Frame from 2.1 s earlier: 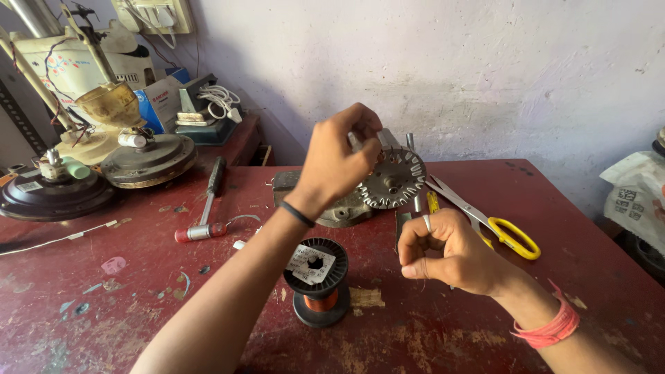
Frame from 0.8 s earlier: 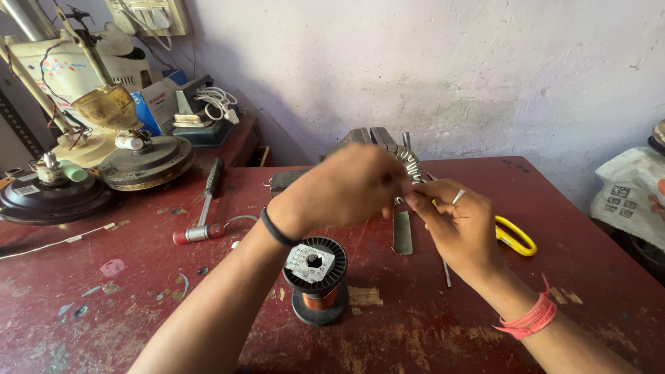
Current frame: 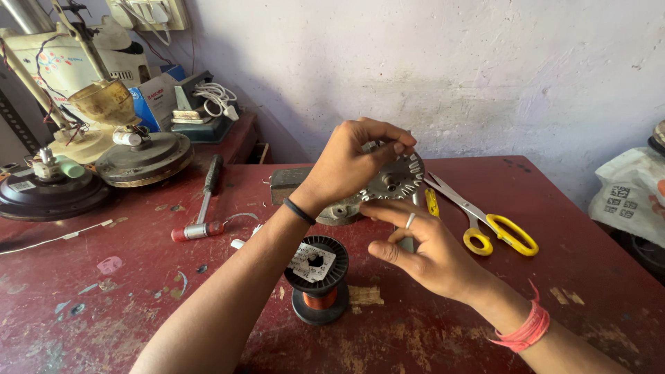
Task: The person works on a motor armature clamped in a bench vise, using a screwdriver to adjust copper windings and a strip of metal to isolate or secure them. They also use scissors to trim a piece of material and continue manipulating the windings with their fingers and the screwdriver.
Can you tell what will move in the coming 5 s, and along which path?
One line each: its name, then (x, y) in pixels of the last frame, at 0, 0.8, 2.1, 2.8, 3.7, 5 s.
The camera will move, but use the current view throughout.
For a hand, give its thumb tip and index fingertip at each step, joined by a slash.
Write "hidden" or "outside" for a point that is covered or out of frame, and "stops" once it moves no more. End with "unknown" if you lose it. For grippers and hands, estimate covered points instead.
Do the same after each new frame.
thin copper wire strand: hidden hidden (374, 225) hidden (372, 220) (397, 202)
left hand: (402, 146)/(411, 141) (391, 152)/(408, 150) (376, 148)/(393, 137) (378, 146)/(407, 137) (380, 140)/(400, 138) (377, 140)/(385, 150)
right hand: (372, 247)/(362, 211) (384, 268)/(350, 232) (384, 235)/(379, 230) (382, 233)/(369, 194) (395, 232)/(374, 188) (404, 206)/(399, 196)

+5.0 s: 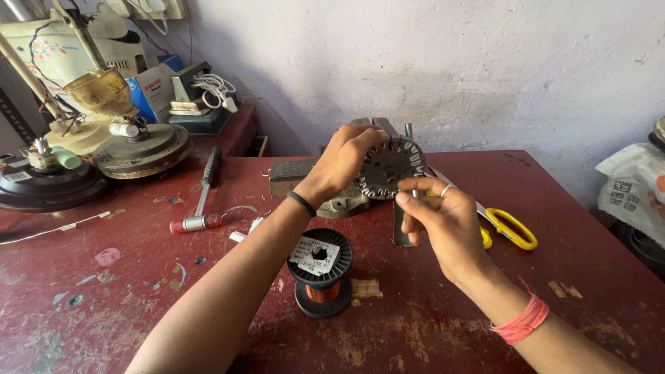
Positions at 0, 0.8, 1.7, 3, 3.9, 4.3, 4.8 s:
yellow-handled screwdriver: (431, 191) (431, 191) (431, 191) (507, 83) (427, 86) (427, 85) (484, 75)
thin copper wire strand: (397, 195) (397, 223) hidden hidden hidden hidden hidden
left hand: (377, 133)/(385, 143) (397, 146)/(396, 139) (394, 165)/(370, 187) (407, 171)/(395, 193) (397, 172)/(383, 201) (401, 166)/(388, 195) (401, 166)/(386, 199)
right hand: (403, 199)/(399, 190) (400, 207)/(395, 202) (427, 191)/(424, 190) (504, 73)/(518, 59) (418, 69)/(427, 61) (419, 70)/(427, 63) (487, 38)/(481, 55)

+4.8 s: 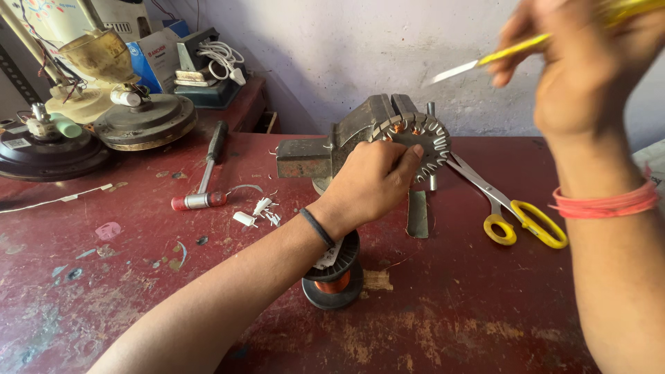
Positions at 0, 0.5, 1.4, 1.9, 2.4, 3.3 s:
yellow-handled screwdriver: (540, 42) (446, 103) (435, 100) (435, 99) (437, 97) (446, 91)
thin copper wire strand: hidden (405, 253) (408, 266) (412, 248) (403, 259) (388, 259)
left hand: (421, 151)/(401, 185) (419, 146)/(403, 179) (421, 157)/(405, 188) (419, 169)/(404, 191) (418, 177)/(406, 196) (421, 189)/(408, 208)
right hand: outside/(532, 19) (437, 134)/(424, 113) (423, 135)/(422, 126) (427, 134)/(418, 121) (420, 140)/(424, 128) (416, 142)/(413, 129)

